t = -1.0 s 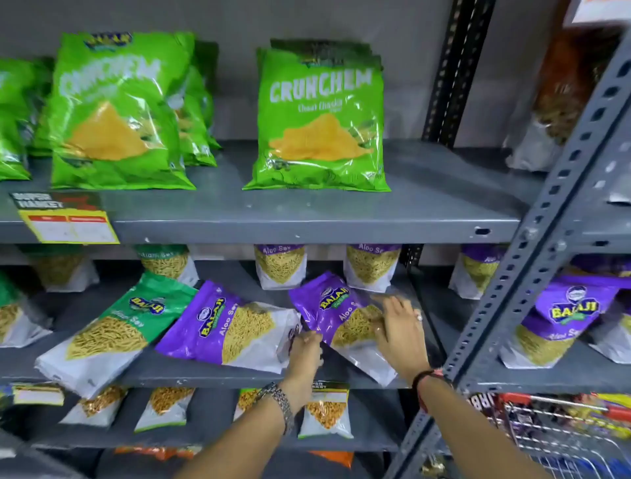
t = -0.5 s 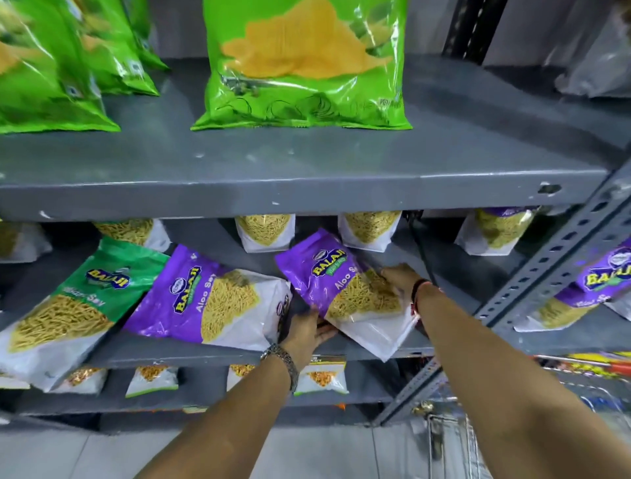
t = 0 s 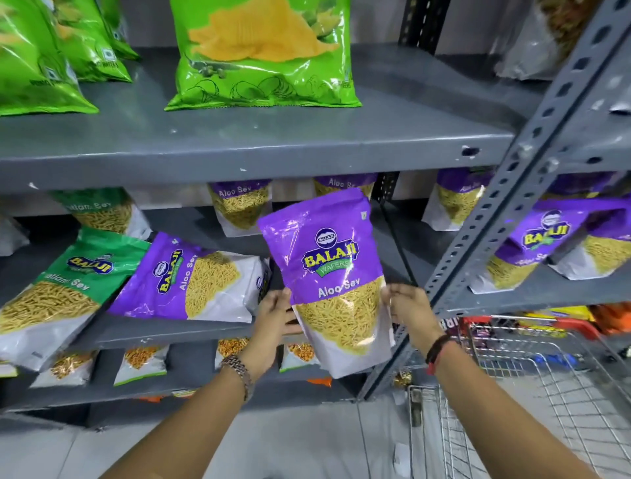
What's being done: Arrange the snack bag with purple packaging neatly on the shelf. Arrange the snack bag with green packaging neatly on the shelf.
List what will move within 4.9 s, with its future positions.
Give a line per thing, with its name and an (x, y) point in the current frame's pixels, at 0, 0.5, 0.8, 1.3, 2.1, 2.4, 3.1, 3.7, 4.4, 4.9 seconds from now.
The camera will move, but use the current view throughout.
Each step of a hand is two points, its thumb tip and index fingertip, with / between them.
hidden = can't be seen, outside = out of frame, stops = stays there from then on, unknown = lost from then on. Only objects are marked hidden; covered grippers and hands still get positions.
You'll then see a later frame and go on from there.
purple Balaji Aloo Sev snack bag: (330, 281) (351, 311) (340, 256) (340, 234) stops
purple Balaji Aloo Sev snack bag: (192, 282) (192, 282) (192, 282) (192, 282) (198, 283) (203, 282) (238, 304) (214, 251) (227, 242) (227, 242)
green Balaji Ratlami Sev snack bag: (59, 294) (59, 294) (59, 294) (59, 294) (59, 294) (59, 294) (59, 294) (59, 294) (71, 293) (76, 303)
left hand: (289, 289)/(294, 296) (296, 310)/(297, 322) (286, 252)/(288, 260) (287, 230)/(290, 233) (177, 311)/(190, 322) (179, 309)/(188, 326) (171, 307)/(168, 324) (146, 245)/(153, 258) (39, 278)/(49, 270) (27, 294)/(38, 299)
right hand: (392, 304)/(380, 298) (409, 337)/(405, 340) (382, 281)/(377, 278) (377, 255)/(368, 259) (218, 249)/(230, 250) (226, 253)/(240, 255) (288, 322)/(277, 328) (264, 265)/(253, 257) (178, 306)/(166, 309) (98, 319)/(90, 316)

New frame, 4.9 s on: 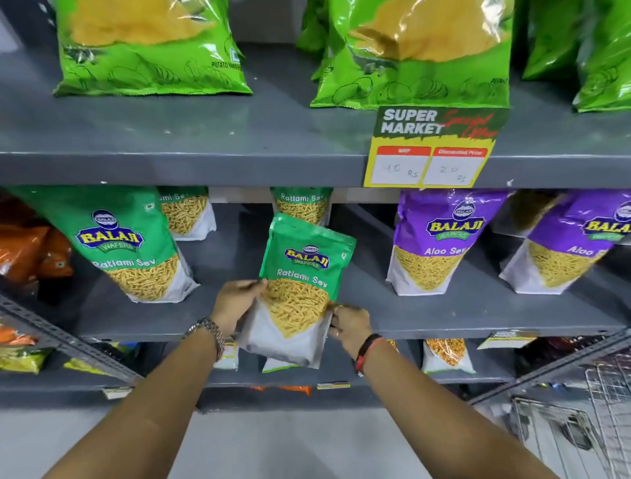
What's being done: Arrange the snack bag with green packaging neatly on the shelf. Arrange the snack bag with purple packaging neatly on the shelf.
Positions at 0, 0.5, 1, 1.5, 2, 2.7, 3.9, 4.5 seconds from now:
purple Balaji Aloo Sev snack bag: (567, 244) (567, 244) (567, 244) (567, 244) (567, 244) (567, 244) (567, 244) (587, 243)
green Balaji Ratlami Sev snack bag: (298, 291) (343, 295) (306, 267) (294, 249) (306, 243) stops
left hand: (266, 280)/(266, 285) (302, 302)/(308, 306) (265, 275)/(268, 276) (248, 264)/(254, 263) (272, 258)/(279, 261) (386, 284)/(377, 277) (507, 301)/(516, 290) (566, 284)/(541, 245)
right hand: (327, 310)/(324, 306) (397, 331)/(384, 316) (349, 276)/(343, 276) (335, 259)/(326, 262) (338, 261)/(327, 259) (465, 266)/(456, 270) (599, 281)/(585, 280) (629, 256)/(589, 261)

